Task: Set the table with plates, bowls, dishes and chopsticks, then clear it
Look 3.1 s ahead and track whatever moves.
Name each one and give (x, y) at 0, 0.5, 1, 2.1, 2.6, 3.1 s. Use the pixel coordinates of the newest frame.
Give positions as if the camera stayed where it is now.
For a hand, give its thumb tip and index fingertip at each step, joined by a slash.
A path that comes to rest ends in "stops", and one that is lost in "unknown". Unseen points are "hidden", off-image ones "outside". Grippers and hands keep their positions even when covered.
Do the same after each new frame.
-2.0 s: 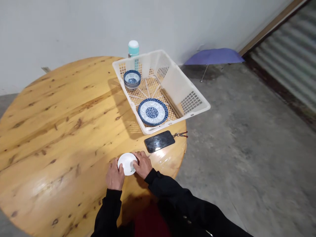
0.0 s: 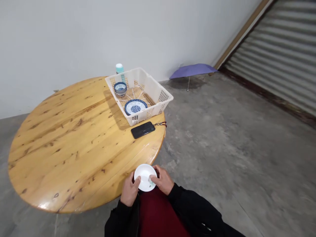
small white dish: (145, 178) (159, 169) (204, 148) (167, 87) (139, 81) (135, 87)
left hand: (141, 176)/(141, 175) (156, 168)/(154, 167) (199, 147)/(198, 149) (166, 87)/(165, 92) (141, 83)/(140, 83) (138, 87)/(136, 88)
right hand: (151, 177)/(150, 173) (164, 169)/(163, 166) (210, 146)/(205, 144) (169, 87)/(167, 90) (141, 81)/(140, 82) (134, 84)/(134, 85)

